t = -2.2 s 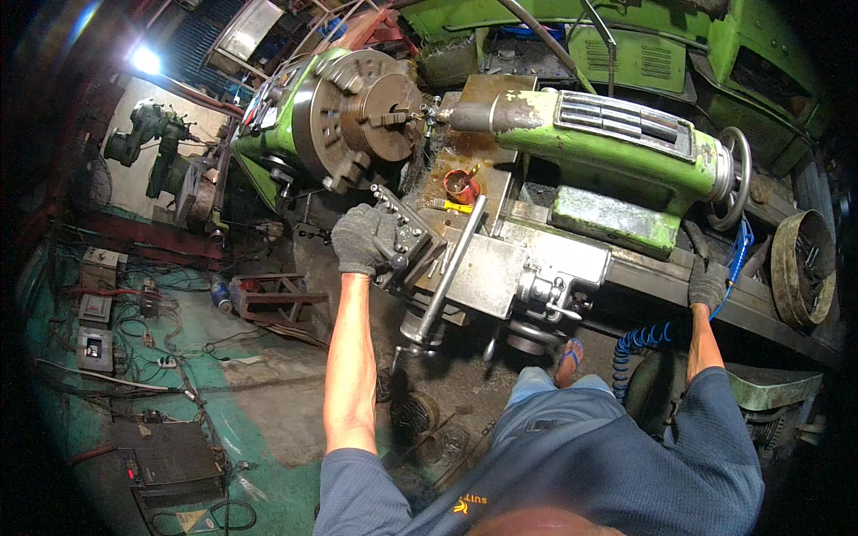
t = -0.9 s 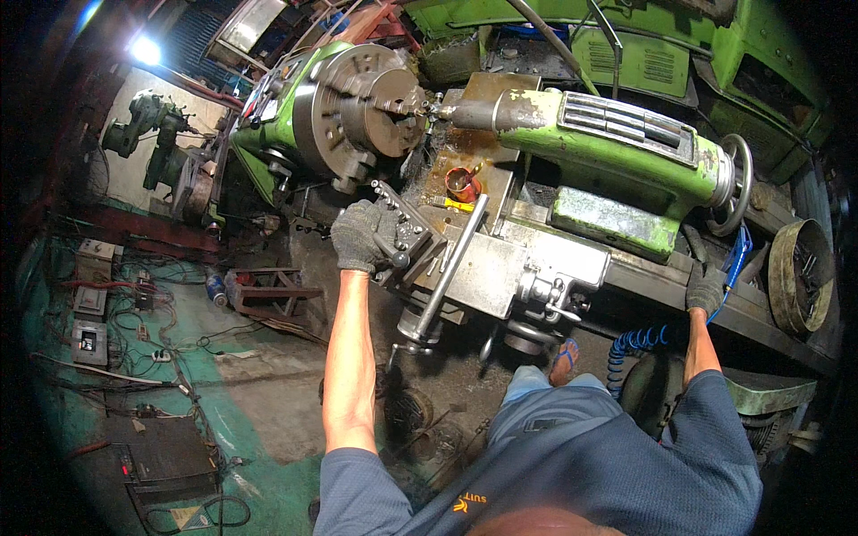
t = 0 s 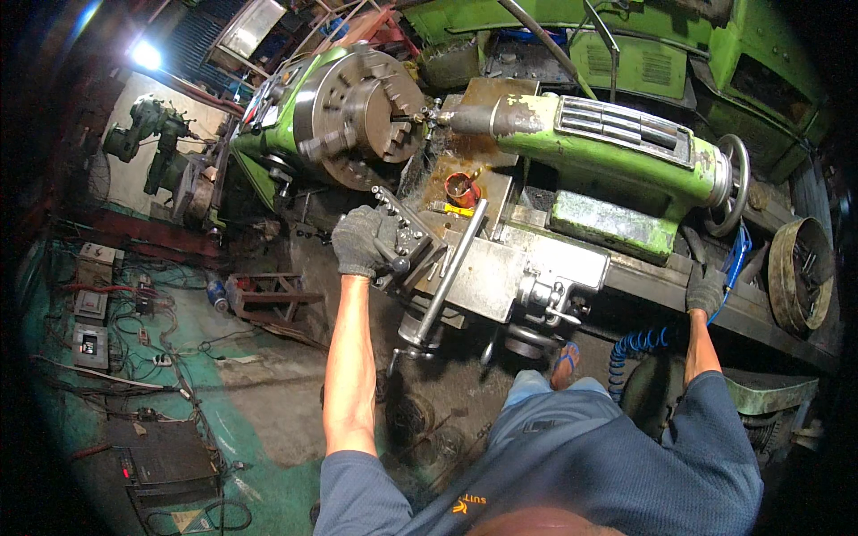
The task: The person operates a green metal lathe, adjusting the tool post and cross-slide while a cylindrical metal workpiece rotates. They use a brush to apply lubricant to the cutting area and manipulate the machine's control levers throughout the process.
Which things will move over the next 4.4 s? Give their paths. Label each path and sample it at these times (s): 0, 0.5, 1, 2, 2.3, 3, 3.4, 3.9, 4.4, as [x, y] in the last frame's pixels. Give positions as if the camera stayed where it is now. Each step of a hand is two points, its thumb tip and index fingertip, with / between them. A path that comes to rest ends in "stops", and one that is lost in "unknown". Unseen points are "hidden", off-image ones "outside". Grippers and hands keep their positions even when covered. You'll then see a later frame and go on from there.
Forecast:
left hand: [394, 221]/[380, 224] [390, 221]/[382, 225] [385, 220]/[375, 223] [375, 214]/[368, 220] [371, 215]/[363, 222] [368, 222]/[361, 225] [377, 219]/[369, 225] [376, 233]/[368, 232] [327, 250]/[321, 242]
right hand: [700, 263]/[707, 265] [694, 266]/[699, 276] [700, 263]/[701, 272] [697, 264]/[700, 268] [695, 264]/[700, 263] [790, 255]/[788, 256] [793, 256]/[797, 244] [797, 243]/[799, 245] [801, 218]/[796, 217]

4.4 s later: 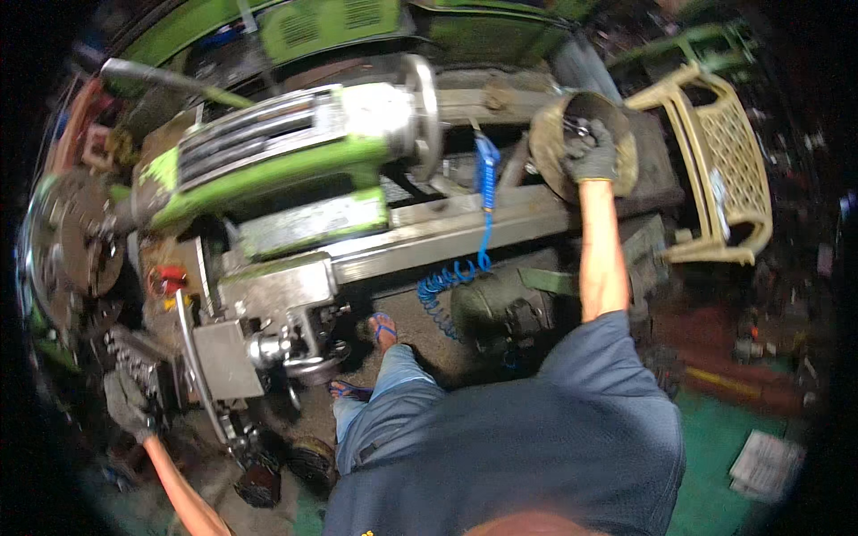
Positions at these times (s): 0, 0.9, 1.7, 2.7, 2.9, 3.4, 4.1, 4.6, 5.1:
small hollow metal cylinder: [578, 129] [583, 185] [581, 200] hidden hidden hidden hidden hidden hidden
thin bent control lever with black knob: hidden hidden hidden hidden [146, 359] [164, 342] [164, 330] stops
left hand: [124, 373]/[117, 367] [120, 351]/[116, 347] [120, 353]/[117, 348] [131, 386]/[120, 374] [158, 380]/[152, 376] [158, 354]/[168, 357] [164, 336]/[164, 340] stops
right hand: [593, 121]/[585, 122] [600, 187]/[590, 210] [584, 185]/[583, 182] [373, 309]/[374, 300] [365, 338]/[369, 328] [324, 409]/[328, 401] [312, 436]/[317, 434] [319, 424]/[326, 419] [264, 326]/[280, 324]

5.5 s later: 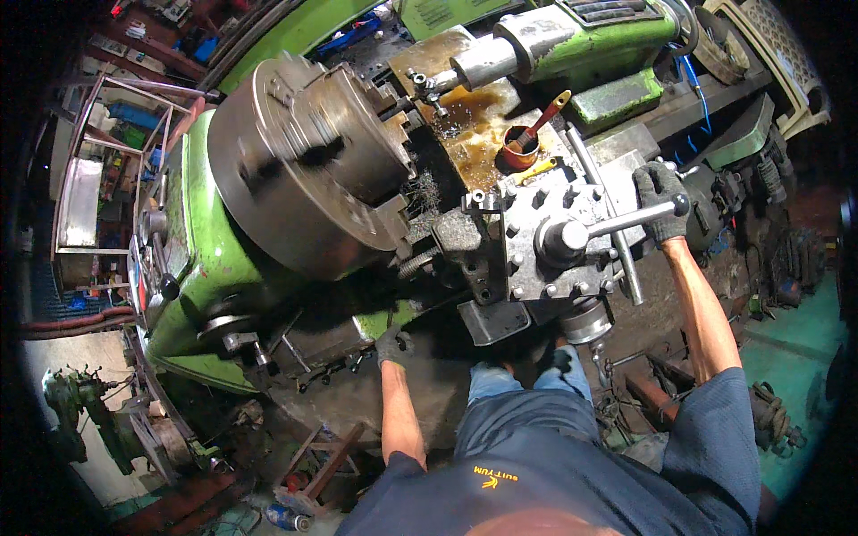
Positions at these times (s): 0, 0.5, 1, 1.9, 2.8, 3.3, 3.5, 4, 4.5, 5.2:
thin bent control lever with black knob: [390, 318] [392, 317] [391, 318] [390, 313] [389, 314] [389, 313] [390, 314] [389, 313] [410, 323] [417, 335]
left hand: [397, 323]/[395, 327] [394, 322]/[395, 328] [398, 320]/[401, 327] [397, 323]/[395, 331] [396, 323]/[394, 331] [400, 325]/[400, 330] [401, 325]/[400, 331] [401, 327]/[402, 332] [432, 344]/[435, 348] [463, 409]/[461, 411]

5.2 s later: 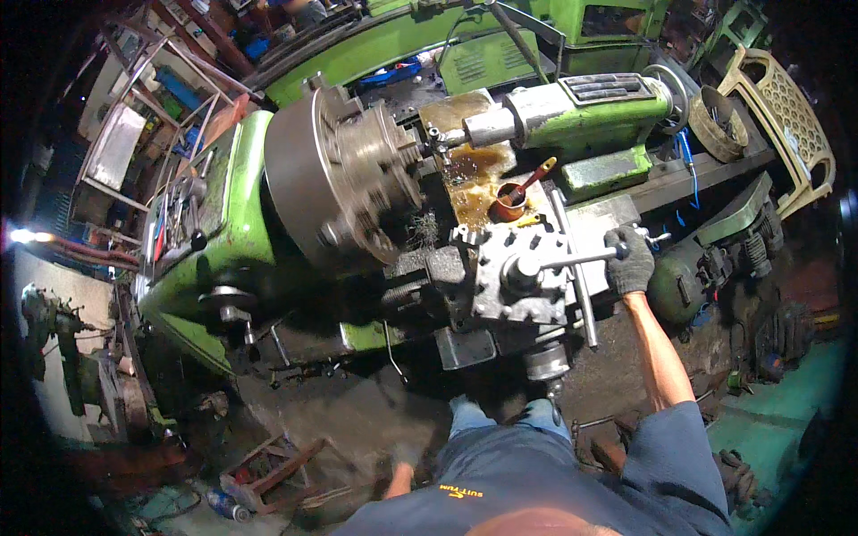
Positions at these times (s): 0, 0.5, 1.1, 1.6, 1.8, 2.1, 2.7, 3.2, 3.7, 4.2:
left hand: [422, 434]/[420, 436] [593, 237]/[588, 223] [565, 229]/[561, 228] [582, 232]/[573, 233] [586, 234]/[578, 232] [582, 234]/[577, 233] [579, 225]/[558, 231] stops
right hand: [616, 237]/[618, 238] [602, 235]/[606, 235] stops

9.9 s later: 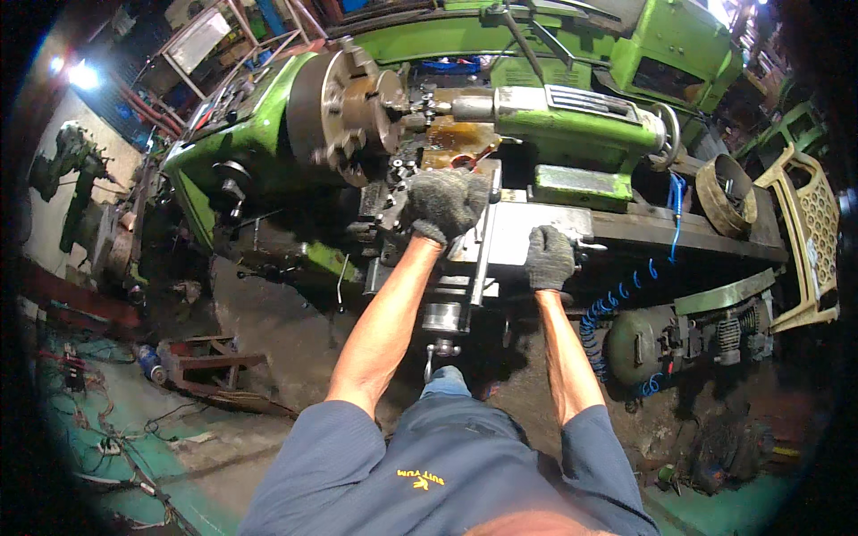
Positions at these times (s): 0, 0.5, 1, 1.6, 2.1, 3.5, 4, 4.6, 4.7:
left hand: [483, 183]/[466, 189] [481, 182]/[466, 190] [480, 180]/[465, 190] [480, 182]/[464, 190] [481, 182]/[465, 190] [490, 190]/[478, 194] [527, 197]/[509, 202] stops

